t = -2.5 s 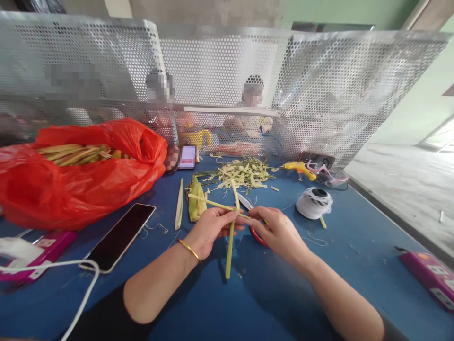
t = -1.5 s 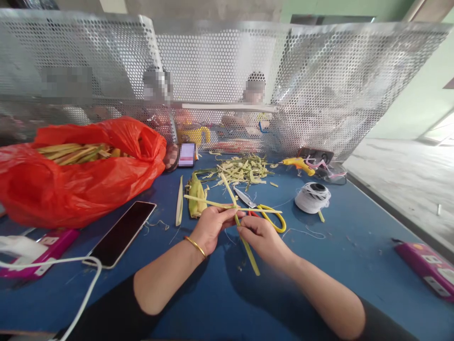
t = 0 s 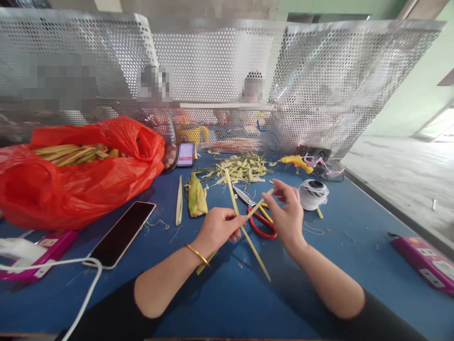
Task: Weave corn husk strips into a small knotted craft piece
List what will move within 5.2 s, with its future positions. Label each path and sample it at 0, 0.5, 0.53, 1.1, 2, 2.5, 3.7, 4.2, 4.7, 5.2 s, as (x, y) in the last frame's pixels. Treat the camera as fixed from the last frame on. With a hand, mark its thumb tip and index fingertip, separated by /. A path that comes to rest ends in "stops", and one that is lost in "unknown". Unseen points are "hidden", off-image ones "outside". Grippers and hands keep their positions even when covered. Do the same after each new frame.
woven corn husk strips: (241, 220) (245, 221) (246, 223) (232, 210) (234, 209) (238, 211) (240, 212) (231, 203) (239, 217) (240, 215)
left hand: (247, 217)/(245, 228) (252, 225)/(244, 242) (253, 228)/(246, 245) (238, 206)/(241, 211) (242, 207)/(244, 206) (248, 214)/(247, 214) (252, 220)/(248, 219) (242, 207)/(240, 208) (249, 219)/(247, 227) (247, 218)/(242, 218)
right hand: (262, 194)/(267, 185) (238, 210)/(239, 213) (237, 210)/(239, 215) (243, 222)/(235, 224) (235, 233)/(230, 237) (241, 206)/(245, 217) (249, 207)/(249, 212) (244, 215)/(246, 224) (247, 212)/(241, 214) (249, 209)/(246, 207)

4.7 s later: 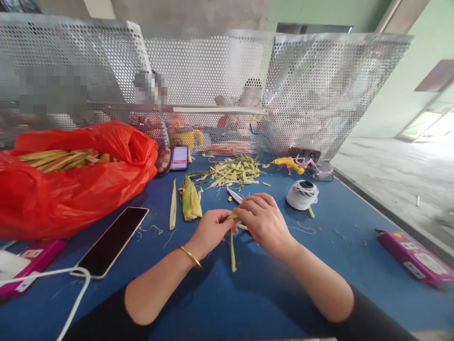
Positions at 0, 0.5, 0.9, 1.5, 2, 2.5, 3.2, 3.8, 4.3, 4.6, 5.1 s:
woven corn husk strips: (233, 219) (233, 217) (222, 205) (229, 208) (233, 210) (236, 217) (251, 246) (234, 208) (235, 213) (230, 209) (229, 208)
left hand: (243, 220)/(241, 229) (240, 219)/(236, 220) (226, 205)/(223, 206) (232, 210)/(231, 211) (233, 213)/(232, 213) (240, 219)/(242, 219) (254, 248)/(256, 257) (238, 213)/(239, 215) (240, 218)/(240, 221) (241, 214)/(235, 215) (237, 210)/(237, 211)
right hand: (240, 214)/(235, 215) (242, 210)/(239, 209) (241, 219)/(233, 212) (240, 210)/(247, 228) (239, 213)/(246, 230) (237, 213)/(245, 220) (246, 205)/(253, 209) (256, 199)/(257, 193) (247, 200)/(247, 205) (225, 238)/(225, 240) (229, 235)/(229, 242)

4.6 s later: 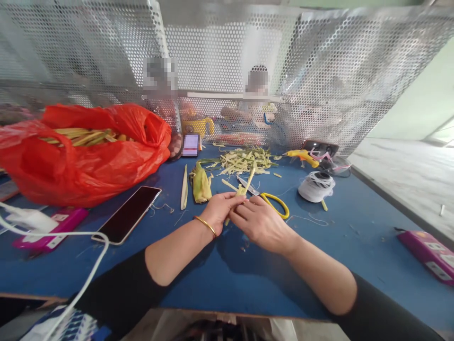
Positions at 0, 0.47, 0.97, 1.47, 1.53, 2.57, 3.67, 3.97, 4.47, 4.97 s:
woven corn husk strips: (242, 192) (241, 190) (238, 191) (240, 189) (240, 190) (249, 206) (243, 189) (246, 191) (245, 194) (241, 192)
left hand: (252, 197)/(246, 199) (249, 193)/(249, 195) (245, 190)/(243, 192) (245, 194)/(242, 193) (244, 193)/(241, 192) (256, 207)/(252, 214) (249, 192)/(251, 190) (253, 196)/(256, 193) (249, 197)/(248, 192) (249, 196)/(245, 197)
right hand: (236, 219)/(235, 221) (240, 215)/(239, 223) (235, 230)/(231, 231) (249, 200)/(259, 215) (249, 200)/(261, 216) (256, 188)/(257, 199) (252, 200)/(252, 208) (241, 206)/(241, 218) (240, 213)/(243, 226) (248, 201)/(251, 213)

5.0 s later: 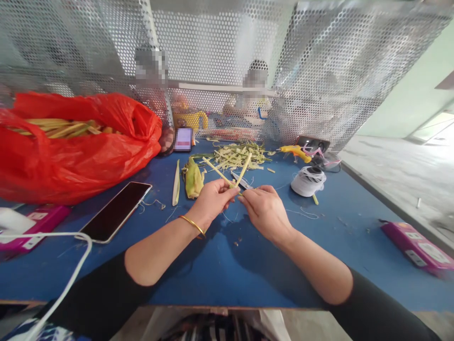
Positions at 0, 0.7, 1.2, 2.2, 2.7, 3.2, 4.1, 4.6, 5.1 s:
woven corn husk strips: (235, 187) (233, 189) (239, 203) (242, 206) (242, 198) (241, 191) (241, 188) (239, 185) (236, 186)
left hand: (242, 190)/(238, 192) (239, 178)/(239, 191) (248, 206)/(240, 216) (251, 196)/(251, 209) (246, 196)/(247, 201) (247, 189)/(251, 190) (242, 185)/(247, 191) (240, 183)/(250, 184) (240, 184)/(241, 185)
right hand: (241, 196)/(244, 208) (239, 191)/(240, 214) (247, 185)/(250, 192) (259, 180)/(259, 172) (249, 183)/(248, 188) (240, 194)/(235, 195) (238, 200)/(235, 202) (238, 197)/(234, 199) (233, 196)/(236, 204)

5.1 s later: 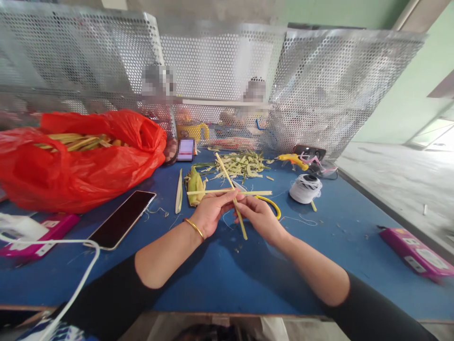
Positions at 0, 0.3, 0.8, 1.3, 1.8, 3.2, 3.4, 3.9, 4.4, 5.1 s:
woven corn husk strips: (235, 193) (237, 188) (242, 187) (241, 194) (233, 200) (243, 218) (243, 217) (238, 198) (232, 195) (243, 215)
left hand: (239, 192)/(240, 192) (232, 198)/(245, 186) (239, 192)/(244, 186) (243, 197)/(245, 195) (240, 198)/(238, 200) (255, 226)/(250, 234) (252, 212)/(251, 222) (243, 200)/(247, 200) (238, 196)/(239, 196) (252, 215)/(249, 231)
right hand: (233, 203)/(236, 211) (240, 196)/(242, 205) (242, 193)/(245, 205) (246, 198)/(254, 211) (244, 208)/(244, 214) (237, 207)/(241, 217) (248, 195)/(245, 201) (234, 215)/(240, 227) (242, 201)/(245, 207) (243, 202)/(247, 209)

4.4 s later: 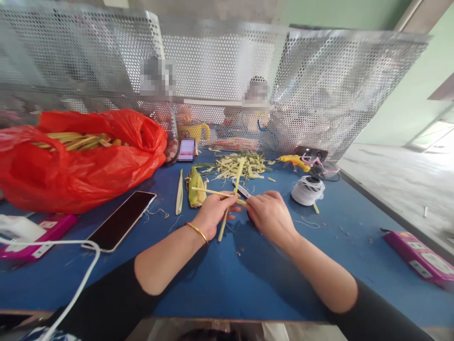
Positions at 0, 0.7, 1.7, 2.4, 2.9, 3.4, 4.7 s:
woven corn husk strips: (233, 197) (246, 217) (239, 201) (243, 203) (227, 195) (243, 204) (234, 195)
left hand: (240, 198)/(241, 198) (255, 217)/(251, 234) (245, 200)/(244, 200) (250, 201)/(250, 205) (235, 197)/(233, 192) (249, 208)/(249, 209) (240, 197)/(237, 197)
right hand: (244, 203)/(247, 209) (246, 204)/(250, 212) (243, 209)/(244, 217) (247, 202)/(247, 208) (242, 206)/(234, 205) (250, 199)/(249, 207) (239, 202)/(243, 215)

